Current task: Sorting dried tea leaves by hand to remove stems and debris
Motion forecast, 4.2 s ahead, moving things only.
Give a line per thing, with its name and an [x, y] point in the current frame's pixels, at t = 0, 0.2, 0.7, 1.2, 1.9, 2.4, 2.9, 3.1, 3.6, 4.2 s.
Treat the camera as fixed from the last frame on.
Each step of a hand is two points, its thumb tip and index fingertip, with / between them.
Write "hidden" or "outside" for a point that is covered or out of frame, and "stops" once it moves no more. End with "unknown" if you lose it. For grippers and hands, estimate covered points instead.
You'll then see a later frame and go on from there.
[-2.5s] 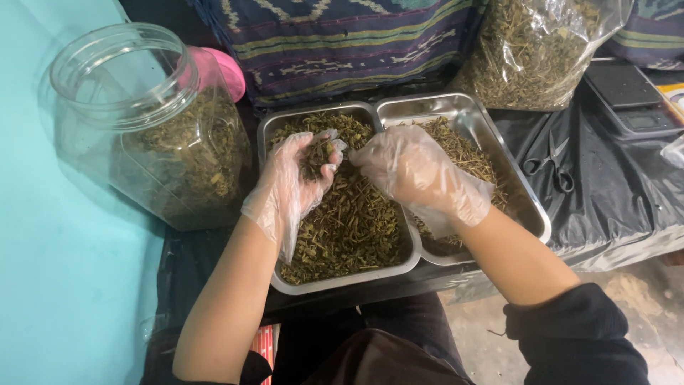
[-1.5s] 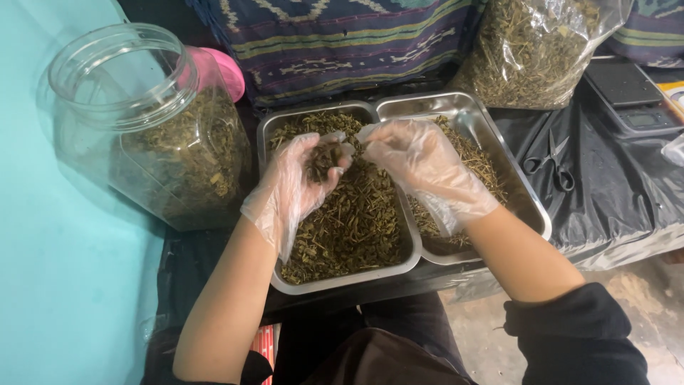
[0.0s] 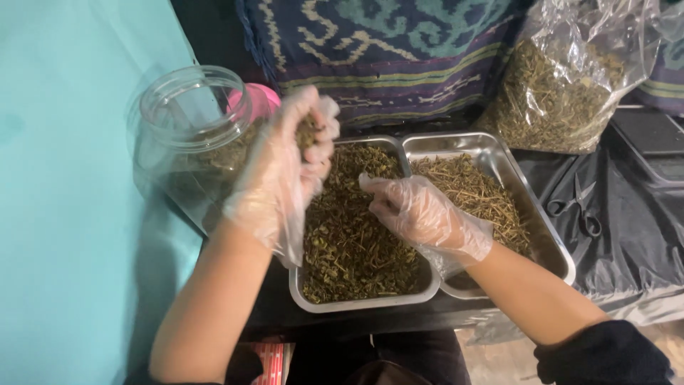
handful of dried tea leaves: [307, 132] [247, 65] hidden hidden hidden hidden hidden hidden hidden hidden
left hand: [321, 91]/[327, 116] [249, 10]/[260, 38] [219, 42]/[229, 74] [281, 24]/[271, 79] [369, 164]/[376, 168] [345, 148]/[357, 149] [341, 145]/[351, 143] [341, 145]/[350, 142] [344, 149]/[355, 146] [347, 150]/[355, 147]
right hand: [377, 200]/[360, 186] [375, 204]/[359, 183] [377, 204]/[362, 189] [387, 189]/[379, 182] [389, 231]/[378, 217] [359, 246]/[353, 232] [356, 270]/[332, 261] [366, 240]/[352, 231] [382, 188]/[374, 173] [392, 217]/[380, 188]

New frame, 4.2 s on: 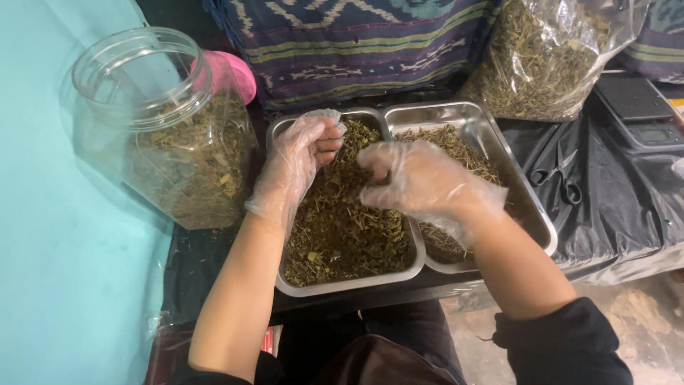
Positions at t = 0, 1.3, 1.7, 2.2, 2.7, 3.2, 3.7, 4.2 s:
left hand: [322, 124]/[332, 120] [315, 146]/[318, 127] [318, 149]/[327, 142] [318, 133]/[335, 132] [334, 137]/[361, 144] [309, 127]/[328, 127] stops
right hand: [372, 195]/[359, 164] [375, 169]/[363, 171] [387, 168]/[372, 167] [378, 185]/[360, 178] [374, 159]/[365, 155] [372, 171]/[358, 170] [370, 165]/[360, 167] [367, 160]/[362, 169]

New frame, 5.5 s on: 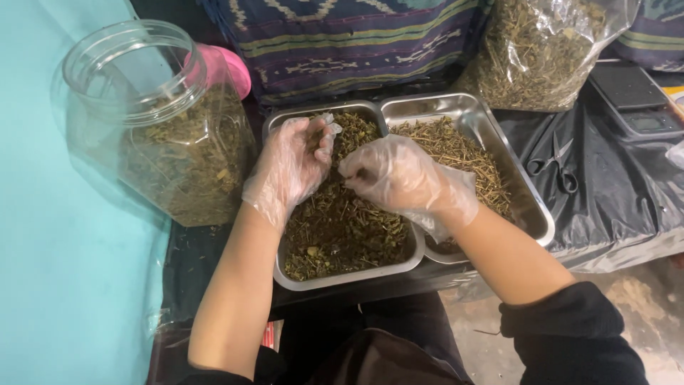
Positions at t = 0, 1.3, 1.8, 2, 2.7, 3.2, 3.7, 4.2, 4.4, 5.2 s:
handful of dried tea leaves: [314, 140] [323, 146] [328, 149] [328, 148] [321, 146] [319, 146] [339, 159] [323, 144] [312, 142] [319, 145]
left hand: [307, 122]/[325, 124] [312, 120]/[334, 125] [316, 122]/[339, 127] [316, 121]/[339, 127] [312, 121]/[332, 125] [313, 121]/[332, 125] [331, 130]/[354, 139] [314, 120]/[332, 124] [305, 119]/[323, 123] [313, 122]/[331, 125]
right hand: [347, 175]/[347, 178] [358, 195]/[356, 192] [370, 157]/[359, 154] [373, 152]/[366, 151] [370, 186]/[360, 186] [363, 185]/[360, 178] [370, 148]/[371, 144] [351, 184]/[347, 177] [350, 227]/[351, 211] [372, 252]/[363, 245]

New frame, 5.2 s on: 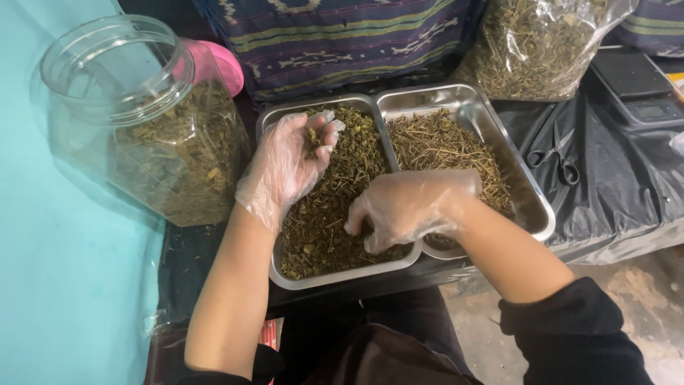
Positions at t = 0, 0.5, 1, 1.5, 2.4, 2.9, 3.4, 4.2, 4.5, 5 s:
handful of dried tea leaves: [313, 141] [322, 145] [333, 150] [317, 140] [340, 156] [342, 159] [341, 163] [325, 146] [311, 134] [321, 150]
left hand: [307, 117]/[325, 121] [312, 118]/[333, 122] [320, 118]/[345, 127] [309, 117]/[330, 121] [326, 123]/[357, 131] [329, 127]/[354, 129] [330, 129]/[350, 133] [316, 120]/[340, 122] [308, 117]/[323, 121] [314, 122]/[336, 126]
right hand: [368, 250]/[359, 243] [353, 156]/[347, 158] [355, 143]/[342, 132] [366, 187]/[359, 171] [372, 140]/[357, 140] [379, 147]/[363, 141] [351, 157]/[351, 159] [397, 127]/[390, 124] [362, 182]/[366, 177] [381, 140]/[367, 144]

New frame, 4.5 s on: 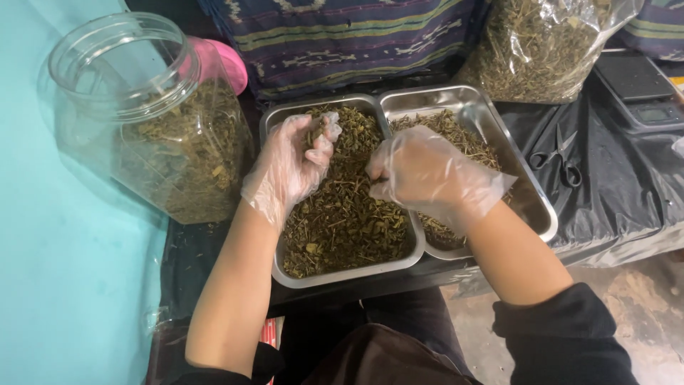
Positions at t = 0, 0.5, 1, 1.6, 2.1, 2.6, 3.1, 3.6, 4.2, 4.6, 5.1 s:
handful of dried tea leaves: [314, 133] [324, 149] [320, 145] [334, 152] [310, 140] [308, 140] [309, 140] [325, 154] [309, 142] [310, 142] [324, 149]
left hand: [311, 116]/[326, 120] [318, 121]/[340, 125] [312, 119]/[332, 118] [321, 120]/[345, 125] [304, 116]/[321, 118] [303, 116]/[319, 116] [304, 116]/[319, 117] [321, 125]/[339, 130] [307, 118]/[320, 117] [308, 118]/[323, 118] [319, 122]/[337, 127]
right hand: [366, 181]/[370, 176] [385, 140]/[371, 143] [367, 142]/[352, 146] [367, 126]/[366, 132] [360, 181]/[353, 188] [353, 187]/[337, 179] [353, 170]/[334, 173] [370, 130]/[352, 135] [352, 194]/[343, 192] [358, 180]/[358, 188] [368, 133]/[363, 145]

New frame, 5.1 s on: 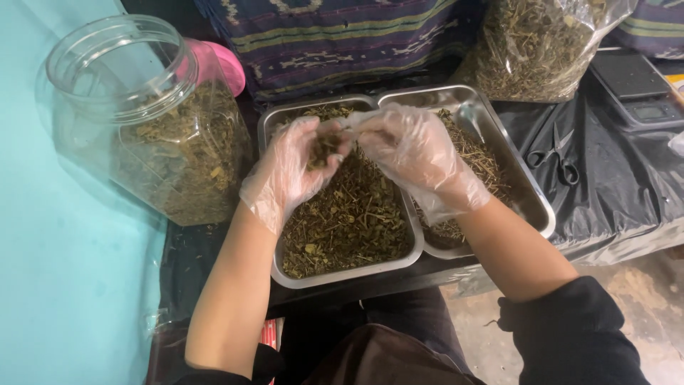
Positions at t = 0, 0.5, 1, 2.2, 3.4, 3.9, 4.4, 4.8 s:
handful of dried tea leaves: [323, 149] [312, 145] [304, 141] [330, 161] [310, 141] [328, 159] [314, 145] [306, 143]
left hand: [317, 122]/[335, 127] [308, 122]/[325, 121] [302, 116]/[315, 114] [329, 125]/[355, 133] [308, 119]/[322, 118] [328, 128]/[351, 133] [313, 119]/[332, 118] [308, 119]/[323, 118]
right hand: [367, 133]/[361, 145] [380, 137]/[353, 137] [364, 149]/[346, 148] [376, 126]/[360, 126] [373, 151]/[353, 148] [383, 132]/[365, 129] [378, 140]/[355, 135] [382, 137]/[360, 132]

